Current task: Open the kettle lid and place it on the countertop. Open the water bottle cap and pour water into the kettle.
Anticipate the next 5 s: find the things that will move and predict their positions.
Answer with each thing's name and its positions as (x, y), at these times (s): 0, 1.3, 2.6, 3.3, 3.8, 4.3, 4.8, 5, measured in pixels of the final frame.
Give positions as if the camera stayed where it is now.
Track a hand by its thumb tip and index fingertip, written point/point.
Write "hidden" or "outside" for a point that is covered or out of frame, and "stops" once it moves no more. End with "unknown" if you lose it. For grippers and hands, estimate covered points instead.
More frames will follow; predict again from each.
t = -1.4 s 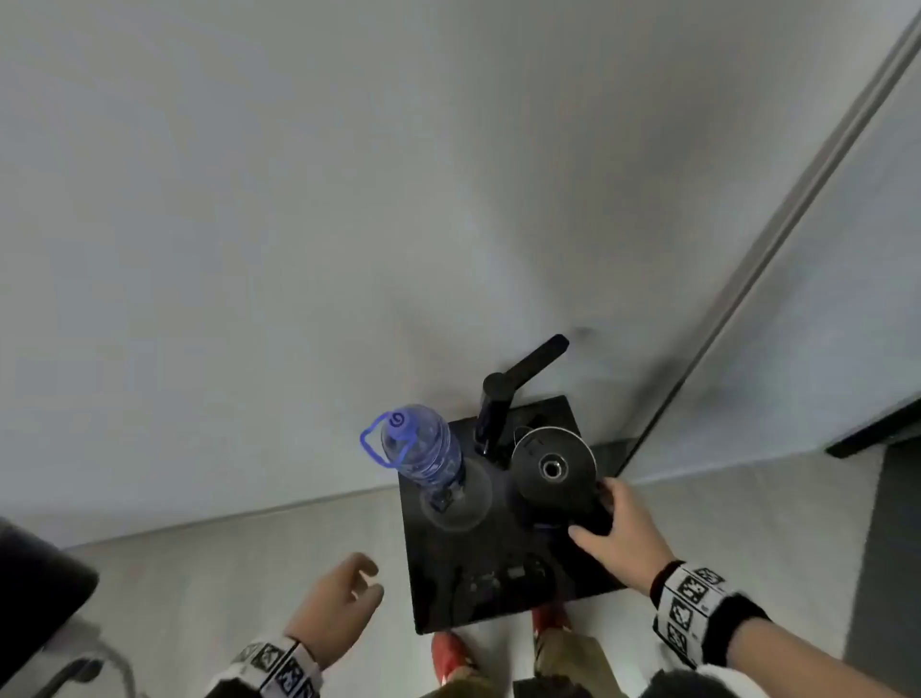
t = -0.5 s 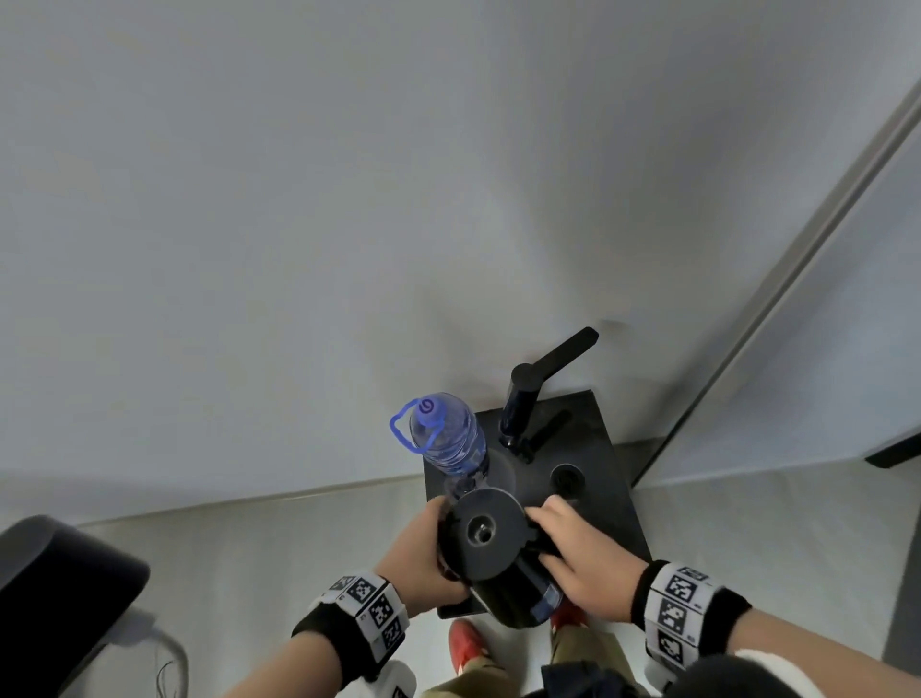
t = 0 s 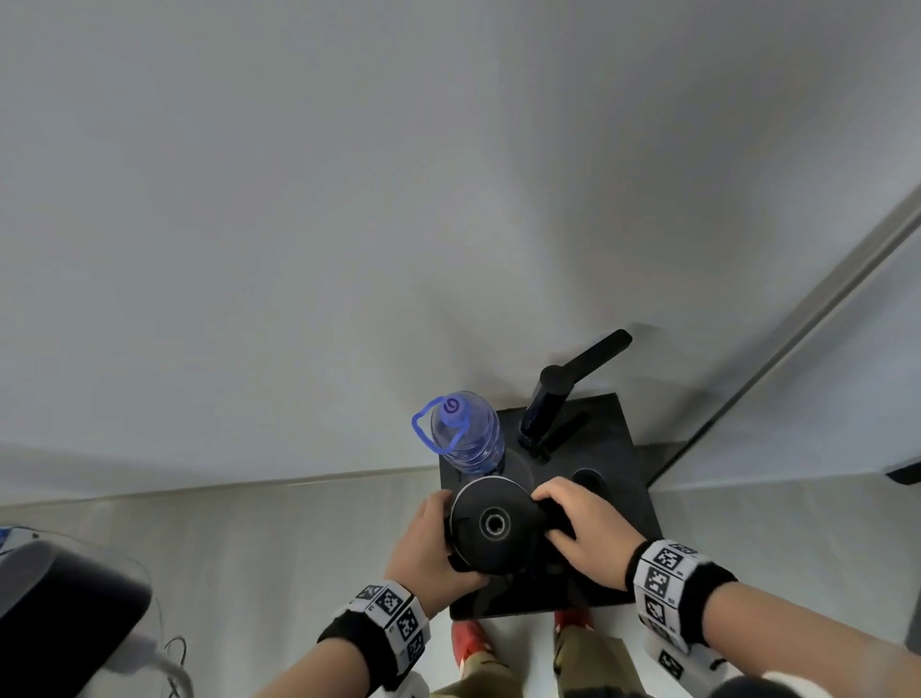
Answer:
round black kettle lid: (495, 524) (637, 534) (615, 533) stops
clear water bottle with blue handle: (468, 433) (468, 433) (460, 442) (401, 394) (409, 439) (393, 462) (399, 459) (397, 456)
small blue bottle cap: (452, 407) (452, 407) hidden (365, 317) (354, 355) (350, 376) (332, 365) (348, 332)
left hand: (493, 573)/(462, 496) (424, 549)/(414, 506) (436, 468)/(419, 423) (426, 435)/(390, 374) (406, 490)/(384, 420) (381, 515)/(359, 442) (388, 516)/(363, 436) (388, 517)/(363, 436)
right hand: (549, 531)/(531, 502) (626, 581)/(635, 497) (443, 403)/(451, 389) (335, 327)/(370, 316) (319, 379)/(341, 360) (354, 390)/(319, 402) (329, 381)/(299, 389) (341, 342)/(327, 359)

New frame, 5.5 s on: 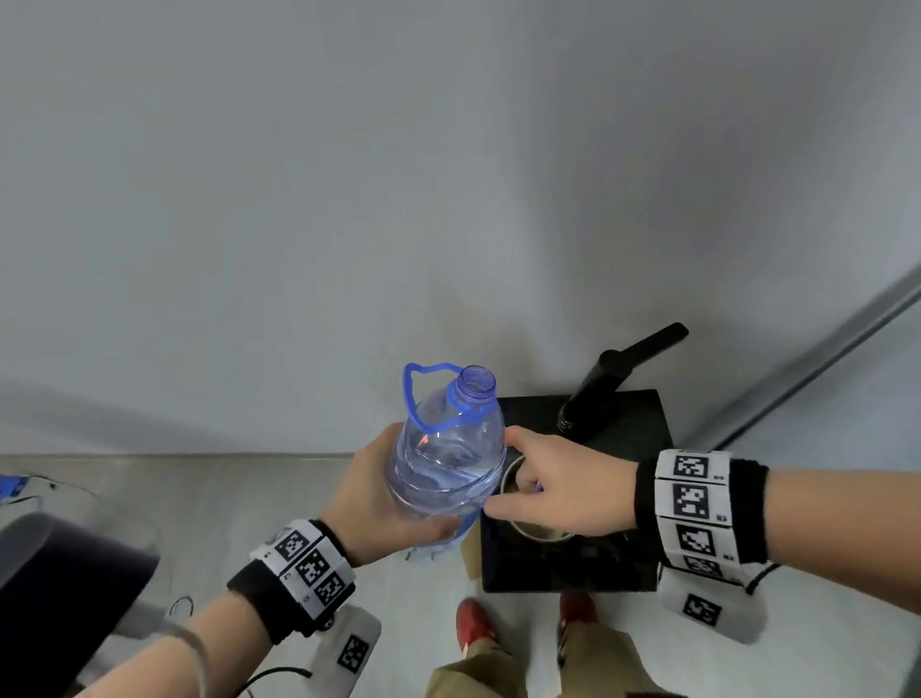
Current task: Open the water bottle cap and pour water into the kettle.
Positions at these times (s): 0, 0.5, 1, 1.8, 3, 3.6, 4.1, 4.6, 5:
clear water bottle with blue handle: (446, 461) (446, 572) (441, 586) (443, 578) (441, 579) (439, 579) (439, 577) (446, 566) (458, 537)
left hand: (460, 516)/(438, 437) (446, 629)/(440, 552) (442, 641)/(435, 574) (441, 631)/(436, 565) (434, 631)/(440, 576) (430, 631)/(440, 572) (431, 631)/(439, 570) (441, 624)/(439, 549) (457, 599)/(453, 519)
right hand: (481, 503)/(480, 453) (468, 592)/(466, 568) (466, 598)/(493, 598) (478, 585)/(511, 603) (479, 583)/(499, 600) (476, 582)/(507, 605) (476, 579)/(495, 603) (479, 573)/(494, 583) (558, 588)/(540, 570)

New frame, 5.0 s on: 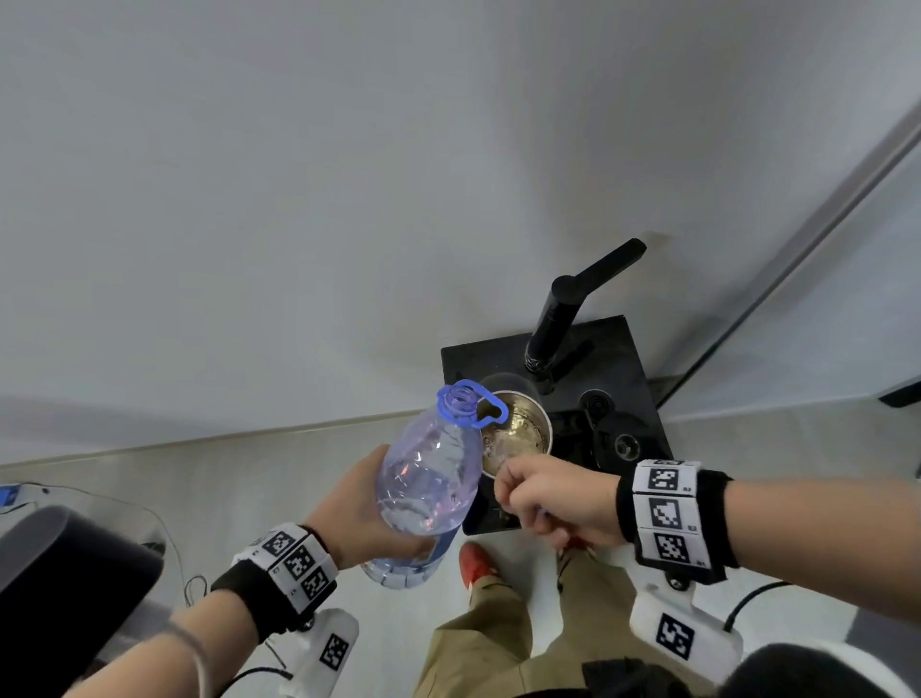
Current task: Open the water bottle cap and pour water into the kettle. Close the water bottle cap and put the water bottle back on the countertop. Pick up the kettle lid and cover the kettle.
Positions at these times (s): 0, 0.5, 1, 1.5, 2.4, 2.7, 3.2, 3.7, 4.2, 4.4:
round black kettle lid: (626, 446) (626, 446) (626, 446) (626, 446) (626, 446) (626, 446) (626, 446) (606, 440) (630, 425) (624, 367)
clear water bottle with blue handle: (427, 482) (428, 453) (426, 438) (430, 385) (474, 353) (470, 360) (480, 352) stops
small blue bottle cap: hidden (518, 347) (473, 360) hidden hidden hidden (467, 318) stops
left hand: (425, 542)/(417, 465) (427, 512)/(419, 434) (426, 492)/(412, 425) (427, 428)/(415, 368) (467, 372)/(458, 322) (455, 381)/(450, 335) (424, 423)/(423, 405) (437, 464)/(444, 446) (450, 454)/(456, 439) (441, 455)/(456, 443)
right hand: (521, 518)/(502, 503) (519, 373)/(495, 364) (484, 363)/(448, 358) (472, 291)/(502, 305) (450, 311)/(467, 295) (444, 319)/(469, 309) (618, 430)/(609, 398) (613, 487)/(601, 416) (621, 472)/(626, 396) (609, 417)/(607, 329)

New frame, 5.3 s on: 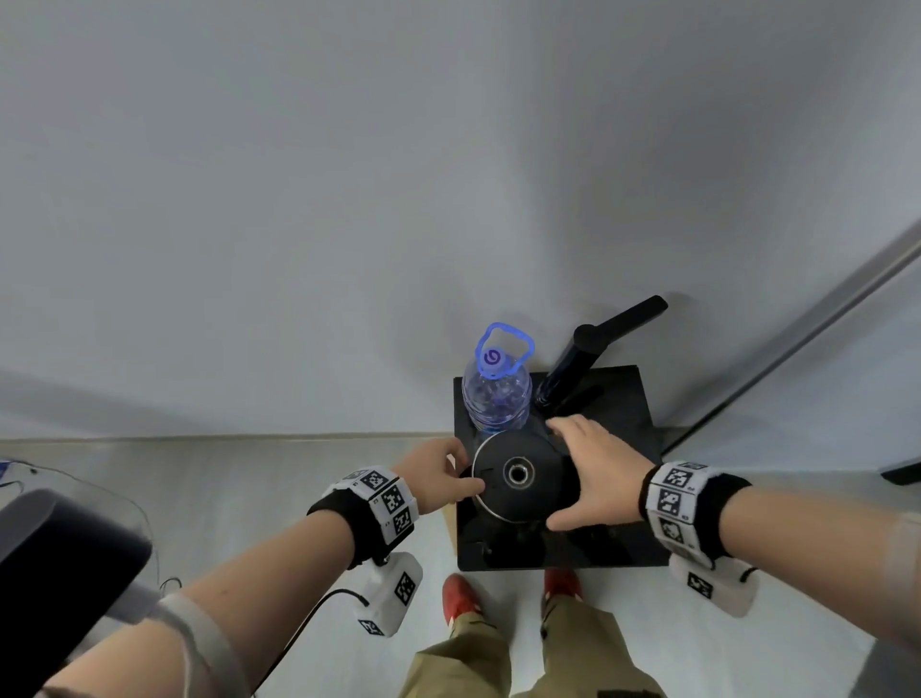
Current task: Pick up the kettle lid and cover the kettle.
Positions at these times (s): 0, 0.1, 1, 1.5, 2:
black electric kettle with steel interior: (518, 484) (520, 487) (588, 477) (630, 448) (628, 443)
round black kettle lid: (518, 474) (520, 477) (590, 470) (632, 439) (629, 433)
left hand: (480, 482)/(464, 474) (480, 483)/(466, 472) (566, 461)/(542, 443) (608, 437)/(589, 406) (607, 420)/(589, 401)
right hand: (545, 523)/(546, 423) (562, 519)/(561, 456) (632, 515)/(636, 517) (667, 488)/(668, 486) (663, 478)/(670, 474)

